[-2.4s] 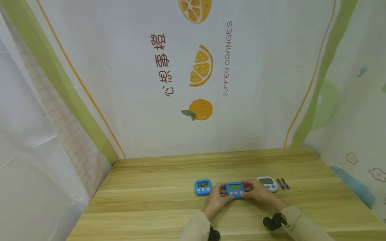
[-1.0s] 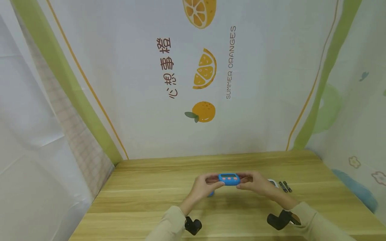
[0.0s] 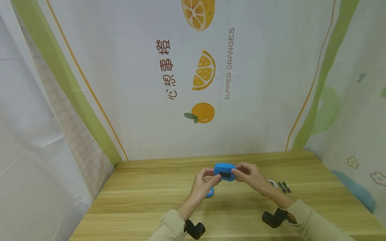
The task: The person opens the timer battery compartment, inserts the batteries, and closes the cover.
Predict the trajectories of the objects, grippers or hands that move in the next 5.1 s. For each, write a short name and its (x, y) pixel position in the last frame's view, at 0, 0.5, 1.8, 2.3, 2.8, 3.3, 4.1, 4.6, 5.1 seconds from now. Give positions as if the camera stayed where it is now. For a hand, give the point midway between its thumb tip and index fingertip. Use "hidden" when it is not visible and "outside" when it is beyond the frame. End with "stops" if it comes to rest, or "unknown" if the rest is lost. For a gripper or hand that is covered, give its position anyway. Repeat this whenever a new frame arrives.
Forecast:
blue digital timer: (225, 172) (224, 172) (221, 177) (220, 176) (222, 180) (221, 179) (220, 181) (219, 182) (213, 180)
blue battery cover: hidden hidden (228, 177) (227, 175) (229, 179) (229, 179) (230, 180) (230, 181) (231, 187)
left hand: (215, 174) (214, 170) (215, 170) (214, 171) (216, 174) (216, 174) (214, 175) (213, 176) (207, 174)
right hand: (230, 172) (228, 174) (225, 172) (223, 172) (223, 174) (223, 174) (225, 177) (226, 180) (228, 184)

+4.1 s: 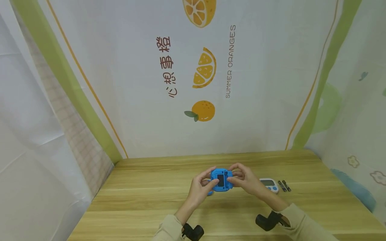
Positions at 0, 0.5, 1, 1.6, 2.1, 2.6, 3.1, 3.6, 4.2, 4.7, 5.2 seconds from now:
blue battery cover: (230, 179) (230, 180) (231, 185) (232, 194) (231, 198) stops
left hand: (214, 174) (213, 175) (207, 173) (206, 173) (206, 173) (206, 173) (206, 174) stops
right hand: (225, 175) (226, 178) (228, 183) (228, 191) (228, 194) (229, 194) (237, 186) (262, 172) (283, 177) (286, 184) (286, 186)

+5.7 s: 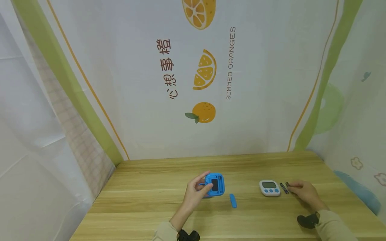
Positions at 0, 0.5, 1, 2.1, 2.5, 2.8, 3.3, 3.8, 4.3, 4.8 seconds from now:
black AAA battery: (289, 187) (287, 180) (270, 170) (222, 177) stops
right hand: (287, 188) (286, 181) (266, 170) (220, 179) (218, 180) stops

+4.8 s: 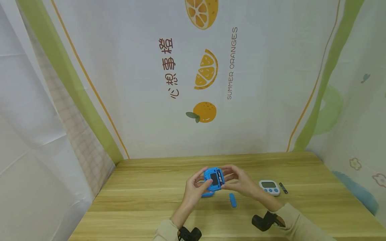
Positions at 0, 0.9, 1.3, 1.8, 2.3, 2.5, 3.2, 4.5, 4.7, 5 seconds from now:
right hand: (218, 178) (219, 181) (218, 181) (219, 181) (221, 178) (224, 181) (230, 197) (232, 198) (233, 196) (232, 191)

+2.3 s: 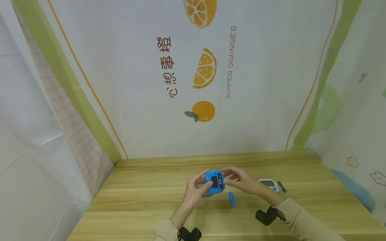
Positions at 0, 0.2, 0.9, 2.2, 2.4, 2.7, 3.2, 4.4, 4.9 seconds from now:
blue battery cover: (232, 199) (232, 199) (232, 199) (236, 199) (236, 199) (236, 195) (230, 179) (223, 181) (223, 182)
right hand: (220, 177) (223, 181) (229, 196) (231, 197) (232, 195) (231, 190) (226, 175) (218, 177) (218, 177)

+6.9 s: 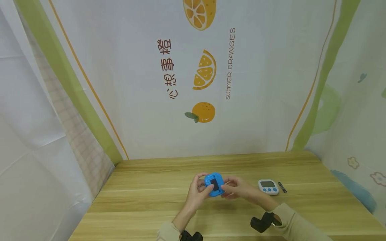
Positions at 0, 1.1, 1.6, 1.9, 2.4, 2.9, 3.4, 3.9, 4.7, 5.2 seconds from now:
blue digital timer: (214, 185) (217, 178) (218, 180) (219, 178) (223, 178) (227, 182) (228, 186) stops
left hand: (208, 180) (205, 179) (208, 180) (209, 178) (215, 178) (219, 184) (220, 187) (221, 186) (228, 178) (254, 182)
right hand: (218, 187) (220, 179) (220, 181) (222, 177) (225, 178) (229, 183) (231, 187) (232, 187) (247, 172) (265, 171)

